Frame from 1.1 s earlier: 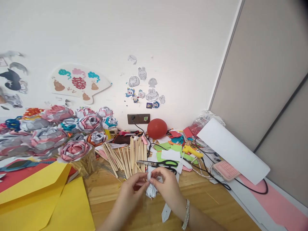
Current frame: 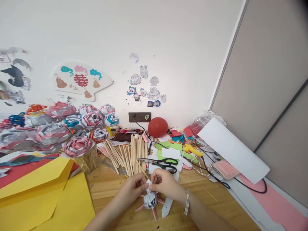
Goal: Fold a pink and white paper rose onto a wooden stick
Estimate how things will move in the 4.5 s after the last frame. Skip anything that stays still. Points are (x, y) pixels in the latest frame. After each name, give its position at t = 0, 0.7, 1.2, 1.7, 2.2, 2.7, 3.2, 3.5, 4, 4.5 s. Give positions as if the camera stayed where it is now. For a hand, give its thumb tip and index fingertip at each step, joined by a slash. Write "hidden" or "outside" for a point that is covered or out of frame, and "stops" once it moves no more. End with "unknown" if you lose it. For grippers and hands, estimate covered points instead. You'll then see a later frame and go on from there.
pink and white paper rose: (150, 199) (148, 199) (145, 195) (143, 190) (144, 179) (151, 184) (152, 183) (151, 185) (151, 185) (150, 198)
left hand: (151, 185)/(145, 190) (149, 188)/(145, 190) (147, 179)/(143, 184) (146, 173)/(141, 180) (142, 167)/(139, 173) (151, 178)/(151, 171) (148, 180)/(150, 175) (147, 180)/(149, 177) (147, 180)/(150, 181) (152, 187)/(149, 191)
right hand: (150, 189)/(152, 183) (151, 189)/(148, 187) (146, 186)/(143, 188) (142, 197)/(137, 187) (156, 171)/(151, 167) (152, 174)/(152, 170) (154, 174)/(153, 173) (152, 175)/(151, 175) (149, 177)/(152, 179) (152, 185)/(153, 185)

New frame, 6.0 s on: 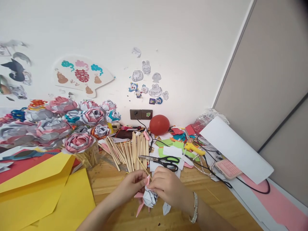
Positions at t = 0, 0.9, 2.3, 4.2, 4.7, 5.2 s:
pink and white paper rose: (150, 197) (150, 196) (147, 174) (152, 170) (152, 169) (148, 173)
left hand: (153, 179)/(147, 185) (152, 177)/(148, 184) (138, 164)/(141, 161) unknown
right hand: (149, 187)/(146, 194) (148, 188)/(151, 196) (155, 169)/(152, 173) (158, 164)/(157, 165) (159, 165)/(156, 166) (156, 168)/(154, 169)

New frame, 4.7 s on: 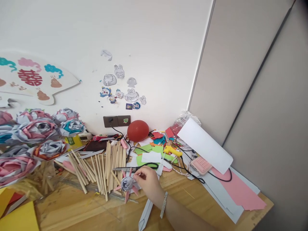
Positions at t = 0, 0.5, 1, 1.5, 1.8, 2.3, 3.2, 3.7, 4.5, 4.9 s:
pink and white paper rose: (128, 184) (123, 190) (115, 207) (114, 205) (116, 204) (114, 197) (120, 207) stops
right hand: (136, 177)/(132, 179) (132, 182)/(129, 183) (128, 188)/(124, 191) (125, 183)/(122, 185) (132, 180)/(124, 179) (133, 185)/(125, 189) (127, 198)/(123, 202) (124, 201)/(122, 204) (123, 197)/(122, 196) (123, 198)/(124, 200)

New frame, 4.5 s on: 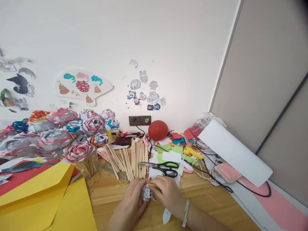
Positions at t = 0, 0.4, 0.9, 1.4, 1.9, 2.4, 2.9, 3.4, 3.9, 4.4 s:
wooden stick: (152, 185) (152, 185) (150, 191) (153, 185) (152, 184) (151, 191) (151, 193) (152, 194) (154, 191) (152, 196)
left hand: (145, 196)/(150, 181) (146, 195)/(150, 181) (144, 196)/(150, 182) (146, 200)/(153, 187) (145, 200)/(152, 186) (143, 196)/(151, 181) stops
right hand: (150, 186)/(148, 186) (149, 187)/(150, 189) (153, 186)/(150, 188) (153, 190)/(154, 192) (153, 191)/(153, 191) (152, 188)/(151, 190) (154, 187)/(150, 189) (154, 187)/(151, 191) (153, 188)/(152, 188) (153, 189)/(150, 187)

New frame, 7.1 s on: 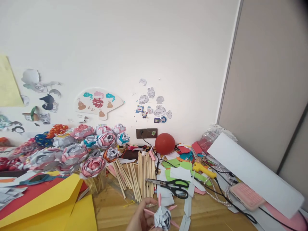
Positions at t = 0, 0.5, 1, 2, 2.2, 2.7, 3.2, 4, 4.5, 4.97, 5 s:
pink and white paper rose: hidden hidden (159, 215) (153, 205) (154, 206) (152, 203) (152, 203) (152, 203) (153, 203) (154, 206) (154, 206)
wooden stick: hidden hidden hidden (158, 198) (158, 195) (155, 196) (152, 196) (156, 191) (155, 190) (152, 194) (152, 194)

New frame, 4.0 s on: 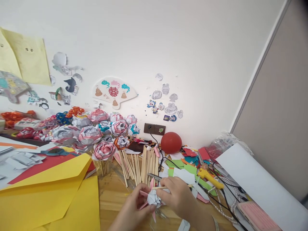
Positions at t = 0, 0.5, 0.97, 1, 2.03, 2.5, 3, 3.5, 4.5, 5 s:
pink and white paper rose: (154, 198) (155, 198) (155, 200) (156, 201) (159, 205) (158, 205) (159, 207) (160, 208) (154, 192) (154, 193)
wooden stick: (160, 187) (159, 185) (155, 189) (155, 189) (164, 180) (161, 182) (164, 180) (163, 183) hidden hidden
left hand: (158, 207)/(151, 196) (157, 207)/(151, 197) (157, 210)/(153, 199) (156, 211)/(153, 200) (157, 211)/(159, 201) (155, 211)/(158, 200) (157, 213)/(159, 202) (157, 215)/(159, 204) (151, 200)/(146, 187) (149, 195)/(151, 181)
right hand: (161, 191)/(160, 194) (161, 190)/(161, 195) (159, 195)/(159, 198) (159, 197)/(158, 199) (163, 200)/(162, 198) (163, 196)/(162, 196) (163, 198)/(161, 198) (163, 198)/(161, 202) (162, 189)/(159, 187) (166, 182)/(160, 167)

